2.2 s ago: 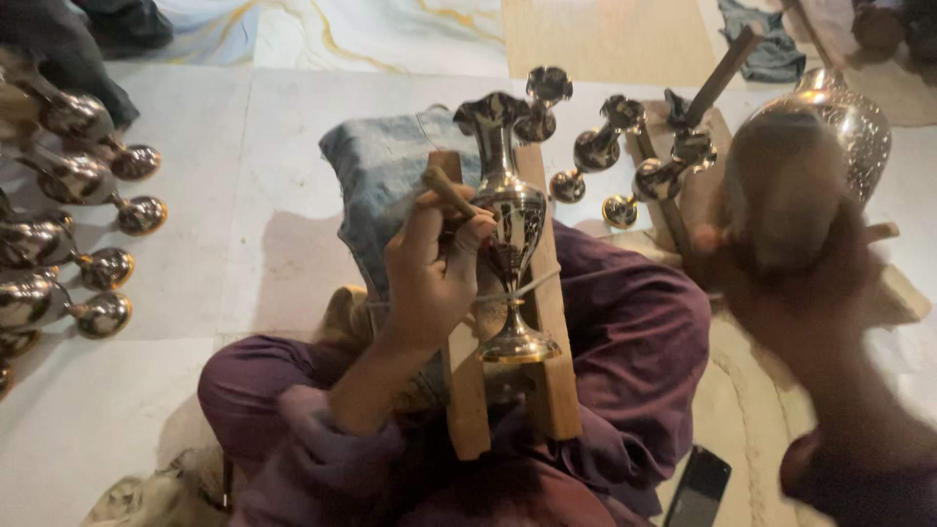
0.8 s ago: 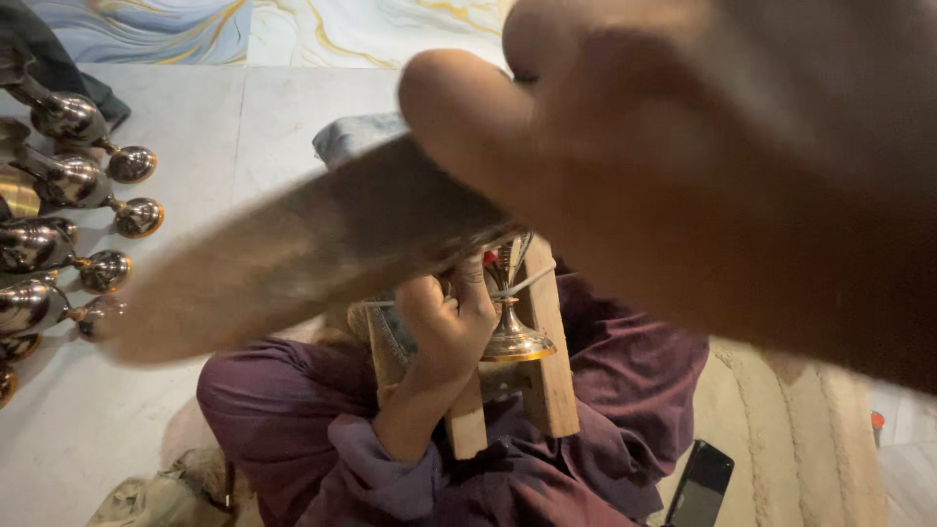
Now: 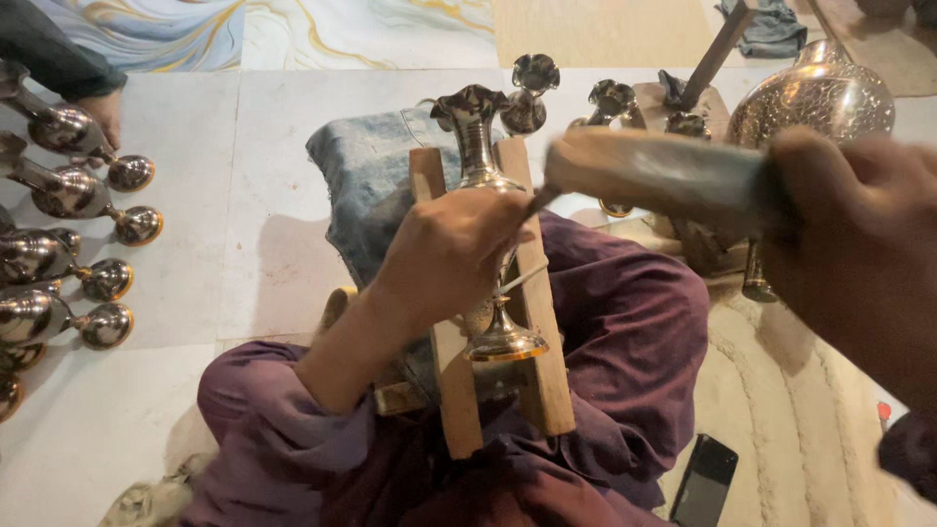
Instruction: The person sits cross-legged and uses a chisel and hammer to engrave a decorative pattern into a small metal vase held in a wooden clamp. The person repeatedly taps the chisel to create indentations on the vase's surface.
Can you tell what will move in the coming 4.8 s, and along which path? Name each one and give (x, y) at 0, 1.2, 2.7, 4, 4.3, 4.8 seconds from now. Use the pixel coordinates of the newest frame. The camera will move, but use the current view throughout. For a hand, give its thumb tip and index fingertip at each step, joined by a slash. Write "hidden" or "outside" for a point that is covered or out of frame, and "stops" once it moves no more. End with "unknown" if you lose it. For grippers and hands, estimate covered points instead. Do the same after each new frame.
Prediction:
slim metal engraving chisel: (524, 214) (472, 166) (444, 216) hidden (425, 160) (573, 219)
flat wooden mallet stick: (703, 179) (624, 276) (500, 114) (556, 177) (806, 104) (655, 274)
left hand: (533, 227)/(520, 207) (501, 190)/(479, 152) (476, 212)/(450, 219) (491, 237)/(473, 226) (464, 178)/(429, 139) (527, 229)/(559, 222)
right hand: (771, 208)/(783, 180) (607, 335)/(609, 278) (573, 125)/(492, 53) (649, 139)/(613, 40) (726, 207)/(750, 113) (657, 322)/(680, 256)

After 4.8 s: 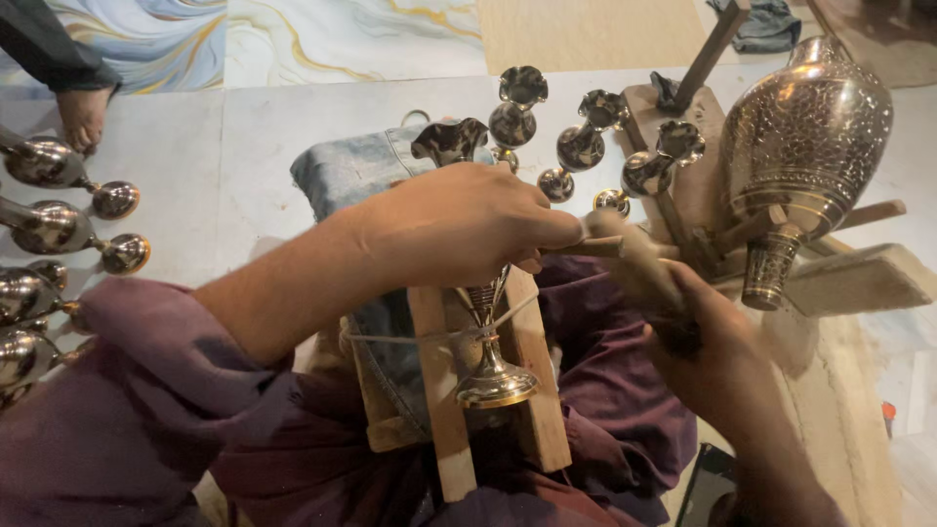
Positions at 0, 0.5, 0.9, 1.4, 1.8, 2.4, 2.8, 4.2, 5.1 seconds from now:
slim metal engraving chisel: (565, 239) (563, 226) (496, 199) (427, 210) (473, 209) (547, 207) (570, 233) (422, 228) (517, 217)
flat wooden mallet stick: (651, 285) (774, 252) (692, 148) (467, 87) (279, 238) (721, 207) (727, 255) (439, 143) (675, 160)
left hand: (518, 250)/(551, 243) (507, 235)/(548, 226) (504, 227)/(506, 178) (463, 221)/(444, 223) (449, 239)/(432, 235) (534, 240)/(533, 207) (520, 235)/(548, 229) (455, 236)/(430, 232) (516, 250)/(512, 203)
right hand: (655, 334)/(676, 267) (691, 276)/(744, 242) (715, 203)/(717, 109) (596, 120)/(511, 35) (540, 200)/(396, 80) (699, 286)/(731, 179) (690, 294)/(772, 216) (532, 150)/(424, 81) (704, 207)/(722, 127)

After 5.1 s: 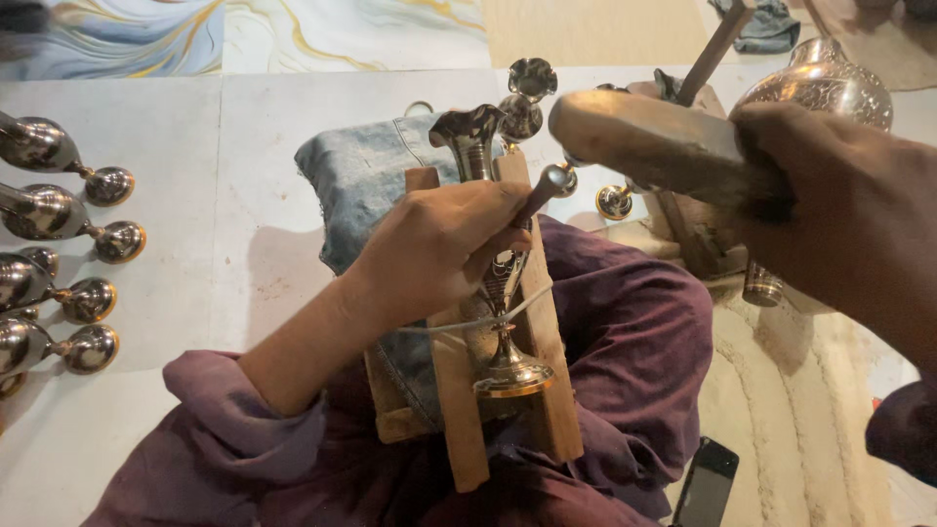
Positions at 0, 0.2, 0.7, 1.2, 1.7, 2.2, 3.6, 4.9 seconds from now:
slim metal engraving chisel: (530, 208) (532, 203) (571, 248) (532, 239) (458, 222) (425, 239) (513, 229) (441, 251)
flat wooden mallet stick: (688, 154) (694, 164) (739, 255) (771, 218) (569, 144) (427, 166) (681, 166) (466, 174)
left hand: (528, 242)/(526, 193) (530, 233)/(526, 196) (516, 251)/(556, 241) (516, 252)/(548, 224) (482, 238)/(466, 229) (461, 249)/(448, 245) (525, 247)/(519, 213) (469, 254)/(452, 253)
right hand: (715, 201)/(736, 122) (716, 181)/(739, 131) (711, 266)/(755, 248) (688, 245)/(738, 170) (652, 156)/(623, 94) (566, 135)/(476, 62) (770, 167)/(762, 122) (641, 172)/(566, 89)

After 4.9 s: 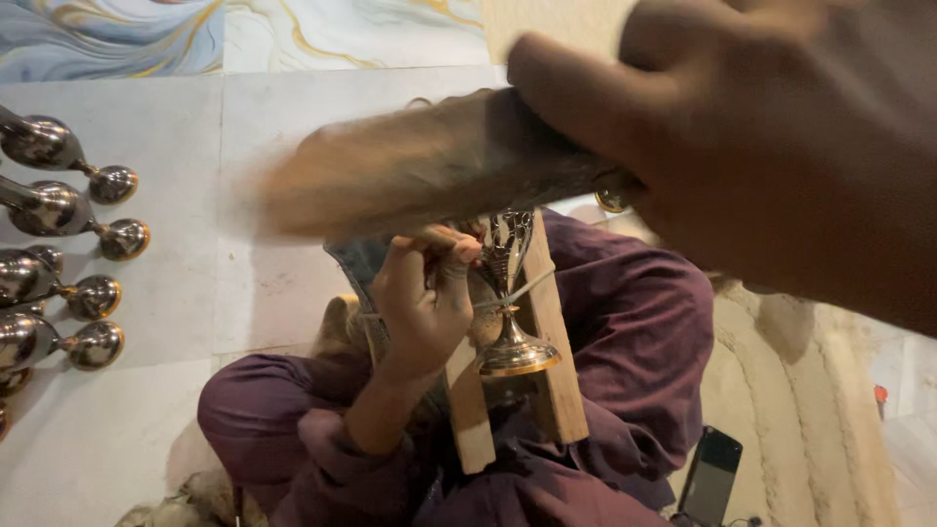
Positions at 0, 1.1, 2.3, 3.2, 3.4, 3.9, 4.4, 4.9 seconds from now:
slim metal engraving chisel: (444, 240) (542, 247) (469, 167) (540, 161) (511, 145) (462, 159) (445, 188) (435, 175)
flat wooden mallet stick: (468, 158) (697, 229) (642, 224) (686, 106) (728, 102) outside (518, 88) (503, 190)
left hand: (472, 242)/(455, 242) (513, 261)/(545, 232) (501, 192)/(478, 164) (534, 189)/(540, 158) (526, 179)/(522, 144) (485, 187)/(465, 167) (485, 196)/(456, 202) (475, 237)/(465, 232)
right hand: (641, 153)/(566, 72) (746, 230)/(779, 209) (641, 272)/(643, 222) (723, 148)/(737, 88) (707, 161)/(741, 114) (678, 73)/(709, 45) (622, 71)/(618, 28) (637, 137)/(629, 83)

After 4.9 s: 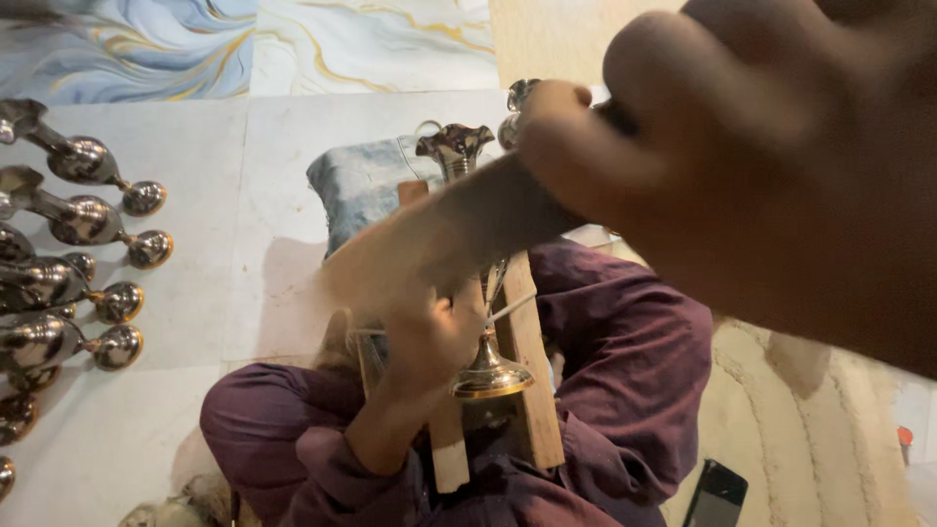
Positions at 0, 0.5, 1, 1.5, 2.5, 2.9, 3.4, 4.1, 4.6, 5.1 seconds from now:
slim metal engraving chisel: (428, 199) (419, 186) (514, 195) (446, 192) (484, 176) (506, 176) (536, 206) (503, 189) (438, 219) (430, 229)
flat wooden mallet stick: (476, 220) (643, 95) (760, 128) (573, 107) (569, 82) (706, 112) (725, 162) (713, 91) (530, 120) (504, 136)
left hand: (468, 258)/(459, 253) (463, 208)/(441, 187) (505, 233)/(516, 186) (470, 219)/(449, 199) (495, 212)/(476, 186) (513, 213)/(492, 183) (518, 234)/(528, 206) (509, 223)/(503, 184) (468, 231)/(448, 229) (469, 233)/(453, 237)
right hand: (605, 173)/(592, 123) (688, 171)/(716, 105) (694, 179)/(751, 127) (659, 119)/(658, 74) (655, 149)/(651, 87) (696, 154)/(728, 84) (680, 196)/(729, 144) (681, 176)/(706, 124) (632, 105)/(636, 85) (648, 113)/(628, 86)

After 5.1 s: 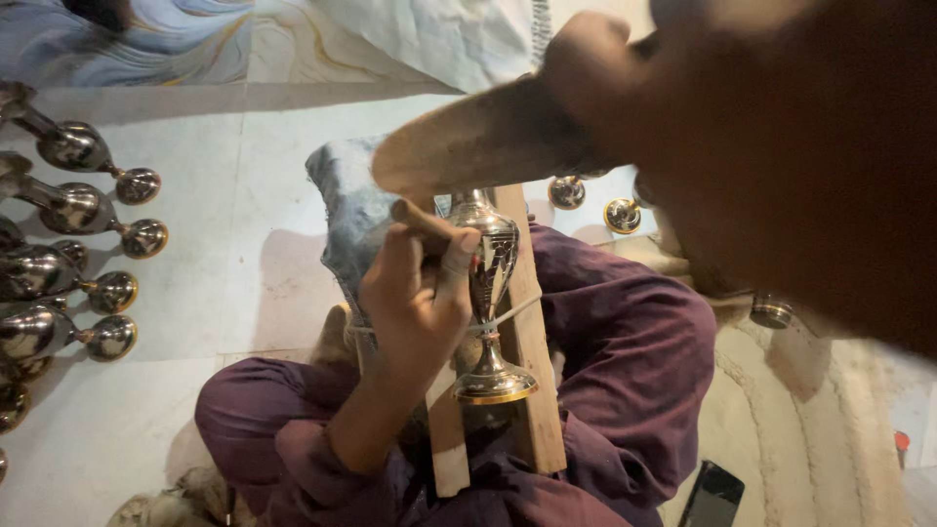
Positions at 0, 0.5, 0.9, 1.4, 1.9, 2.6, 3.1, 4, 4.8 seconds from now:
slim metal engraving chisel: (433, 225) (475, 198) (542, 205) (572, 245) (355, 271) (436, 259) (500, 249) (576, 269) (488, 262)
flat wooden mallet stick: (512, 132) (628, 69) (745, 156) (718, 281) (650, 345) (506, 251) (681, 230) (718, 305) (697, 221)
left hand: (473, 231)/(456, 234) (474, 233)/(479, 196) (509, 225)/(539, 205) (513, 253)/(530, 252) (397, 275)/(387, 268) (468, 286)/(457, 270) (509, 267)/(496, 232) (511, 264)/(569, 253) (492, 276)/(488, 247)
right hand: (662, 112)/(643, 83) (713, 102)/(701, 71) (719, 205)/(762, 150) (668, 287)/(693, 277) (615, 391)/(630, 373) (658, 270)/(597, 178) (773, 266)/(760, 171) (704, 340)/(752, 292) (741, 267)/(733, 189)

